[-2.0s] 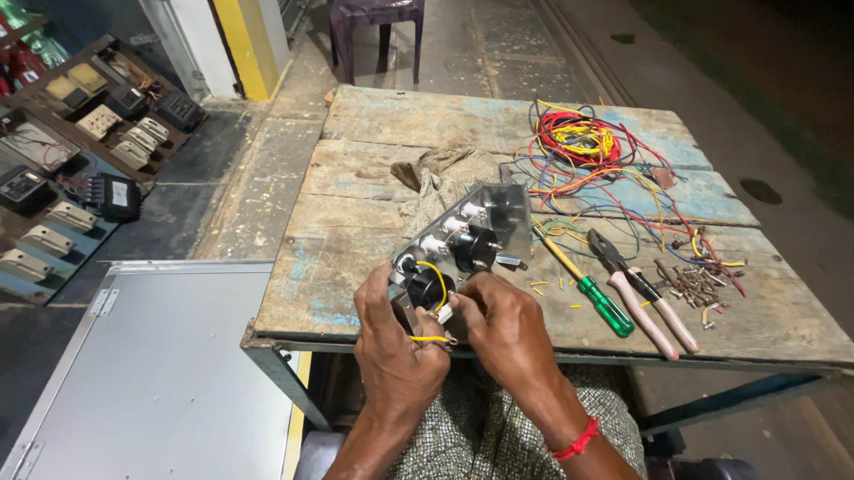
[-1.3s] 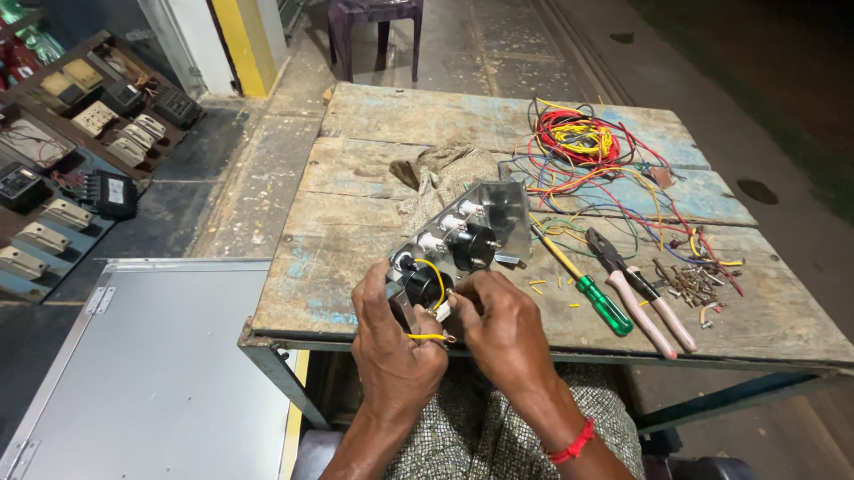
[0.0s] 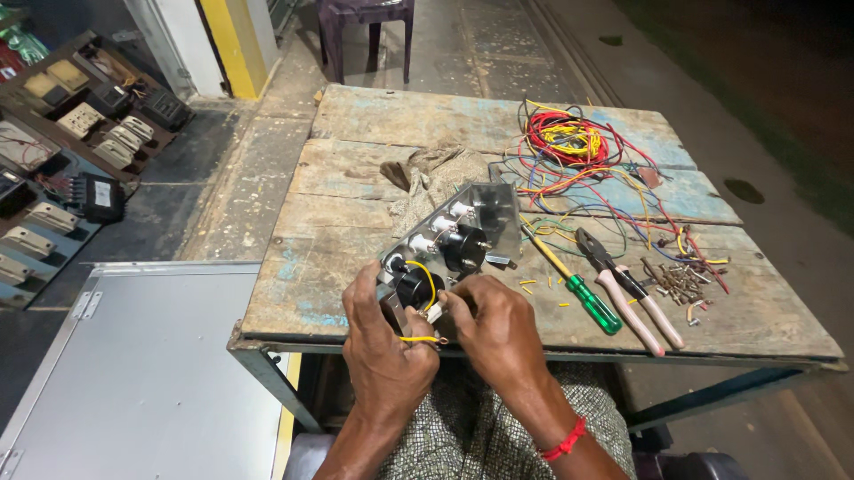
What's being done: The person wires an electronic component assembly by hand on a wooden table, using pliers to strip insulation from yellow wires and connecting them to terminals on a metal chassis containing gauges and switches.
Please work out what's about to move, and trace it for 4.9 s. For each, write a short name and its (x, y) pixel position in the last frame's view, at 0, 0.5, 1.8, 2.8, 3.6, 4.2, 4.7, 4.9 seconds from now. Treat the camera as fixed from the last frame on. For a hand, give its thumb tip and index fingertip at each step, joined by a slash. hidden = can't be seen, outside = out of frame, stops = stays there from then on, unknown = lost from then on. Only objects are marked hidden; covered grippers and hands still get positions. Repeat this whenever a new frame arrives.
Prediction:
long yellow wire piece: (418, 339) (418, 340) (418, 339) (418, 338) (399, 334) (413, 337) (502, 212) (446, 217)
left hand: (411, 314)/(369, 260) (412, 312)/(370, 258) (413, 312)/(371, 259) (413, 312)/(370, 258) (407, 304)/(360, 252) (418, 311)/(369, 257) (424, 308)/(356, 243) (423, 308)/(359, 247)
right hand: (447, 293)/(455, 298) (454, 296)/(452, 300) (444, 299)/(452, 292) (487, 289)/(489, 290) (424, 352)/(422, 324) (435, 342)/(431, 325) (568, 254)/(566, 246) (502, 279)/(502, 274)

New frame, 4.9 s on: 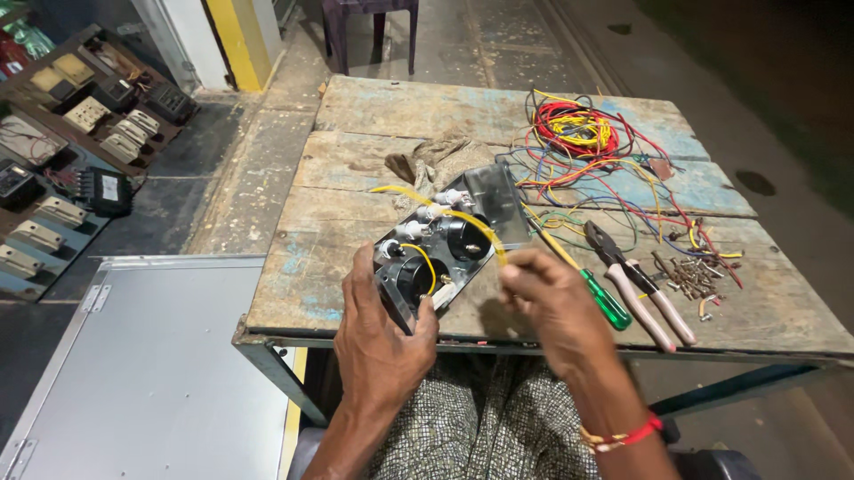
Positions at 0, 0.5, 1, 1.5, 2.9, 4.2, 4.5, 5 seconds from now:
long yellow wire piece: (450, 211) (414, 216) (429, 199) (405, 230) (407, 214) (473, 329) (480, 335) (485, 339)
left hand: (426, 303)/(361, 240) (425, 305)/(357, 240) (425, 306)/(358, 243) (421, 301)/(356, 241) (405, 287)/(371, 269) (463, 341)/(470, 319) (465, 336)/(470, 334) (473, 343)/(476, 341)
right hand: (507, 274)/(507, 269) (458, 277)/(454, 272) (457, 274)/(450, 270) (448, 272)/(443, 264) (454, 254)/(460, 263) (486, 336)/(481, 334) (493, 338)/(484, 340) (500, 333)/(492, 359)

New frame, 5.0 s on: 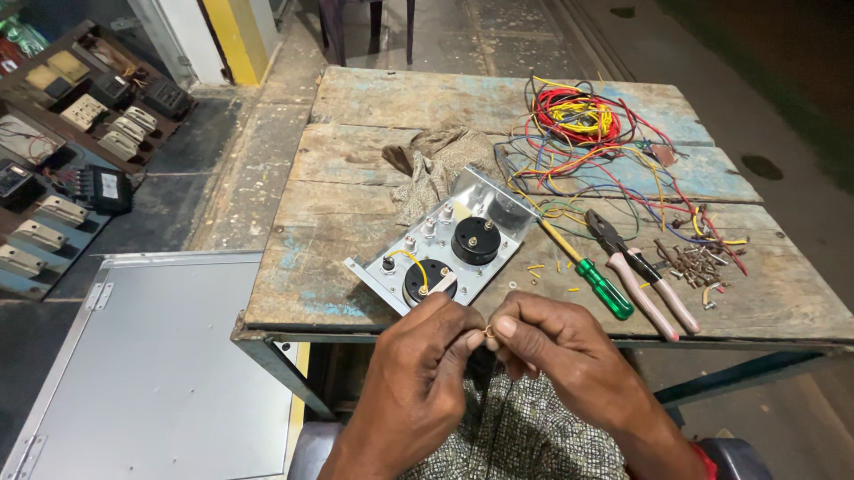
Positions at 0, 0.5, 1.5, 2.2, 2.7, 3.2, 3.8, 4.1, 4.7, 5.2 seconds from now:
long yellow wire piece: (486, 332) (454, 356) (379, 410) hidden hidden (517, 355) (518, 360) (518, 363) (524, 359) (420, 347)
left hand: (474, 336)/(477, 334) (484, 346)/(486, 342) (481, 374)/(483, 376) (500, 360)/(499, 364) (495, 370)/(500, 367) (500, 363)/(502, 360) (512, 364)/(505, 373) (510, 365)/(505, 372) (509, 362)/(507, 364) (500, 366)/(504, 362)
right hand: (501, 326)/(494, 352) (503, 360)/(510, 328) (519, 353)/(525, 374) (526, 368)/(525, 349) (535, 374)/(529, 351) (536, 346)/(531, 375) (535, 372)/(533, 349) (534, 372)/(534, 350) (534, 376)/(538, 338) (527, 361)/(519, 360)

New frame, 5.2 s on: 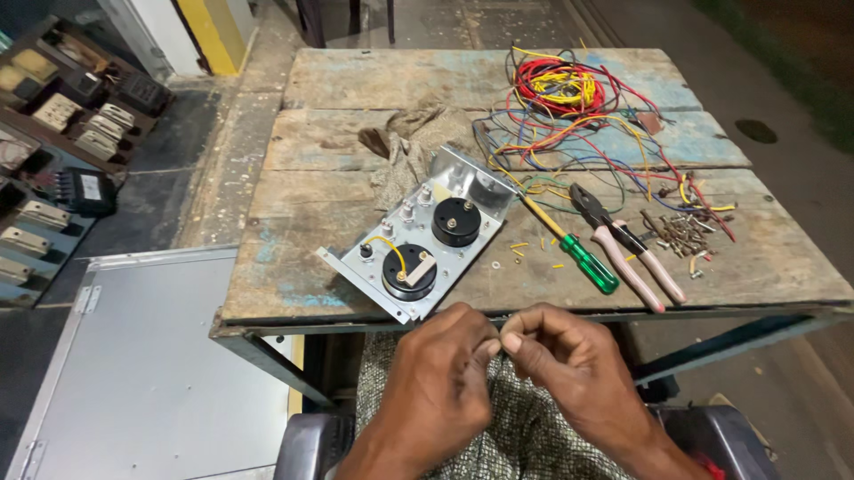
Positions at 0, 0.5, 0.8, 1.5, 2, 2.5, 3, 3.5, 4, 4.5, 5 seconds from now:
long yellow wire piece: (397, 338) (291, 333) (298, 253) (311, 242) (309, 242) (311, 250) (312, 231) stops
small metal washer: (495, 265) (495, 265) (495, 265) (495, 265) (495, 265) (495, 265) (495, 265) (501, 261) (462, 252) (423, 246) (424, 249)
left hand: (481, 351)/(485, 347) (410, 276)/(428, 264) (405, 240)/(410, 234) (409, 242)/(415, 241) (419, 245)/(417, 239) (417, 243)/(413, 233) (408, 246)/(408, 238) (407, 243)/(414, 225) (390, 267)/(413, 251) (399, 260)/(411, 240) (397, 266)/(413, 249)
right hand: (512, 344)/(504, 344) (467, 274)/(459, 286) (482, 258)/(471, 257) (465, 265)/(461, 263) (443, 266)/(439, 246) (442, 266)/(437, 251) (554, 237)/(547, 227) (503, 269)/(508, 259) (469, 255)/(477, 257) (430, 243)/(441, 246) (424, 258)/(435, 247)

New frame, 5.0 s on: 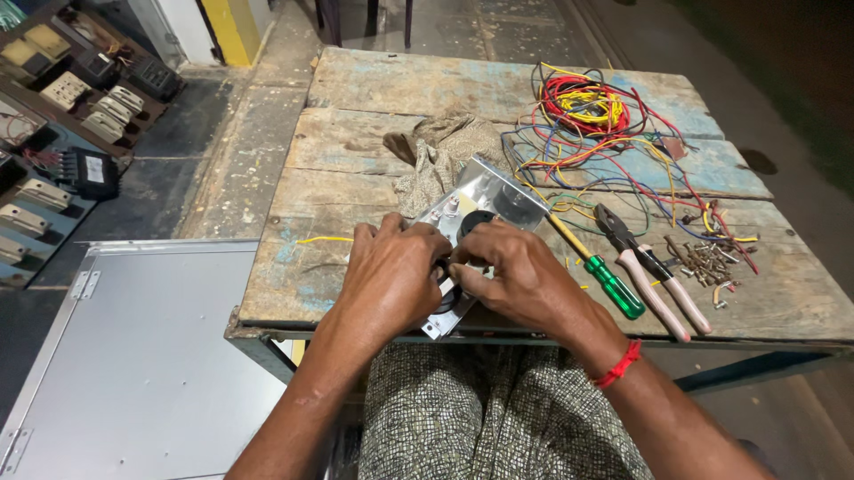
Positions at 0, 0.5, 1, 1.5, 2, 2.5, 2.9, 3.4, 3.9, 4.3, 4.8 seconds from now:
metal chassis with two black gauges: (451, 243) (451, 243) (453, 246) (453, 246) (450, 248) (452, 250) (456, 248) (457, 249) (459, 250) (464, 251) (469, 251)
long yellow wire piece: (335, 239) (335, 237) (328, 234) (377, 243) (377, 243) (377, 246) (380, 241) (385, 240) (389, 238) (391, 240) (396, 239)
left hand: (424, 277)/(440, 260) (423, 276)/(438, 259) (426, 257)/(438, 225) (387, 259)/(339, 237) (410, 274)/(372, 262) (415, 286)/(370, 254) (417, 287)/(370, 248) (426, 290)/(378, 248) (429, 291)/(380, 247) (433, 297)/(386, 245) (443, 303)/(391, 244)
right hand: (455, 271)/(466, 261) (455, 267)/(461, 260) (551, 256)/(546, 246) (549, 286)/(551, 275) (533, 284)/(536, 282) (477, 269)/(466, 260) (477, 269)/(466, 261) (473, 276)/(464, 270) (473, 279)/(467, 262) (472, 278)/(477, 267) (477, 282)/(490, 280)

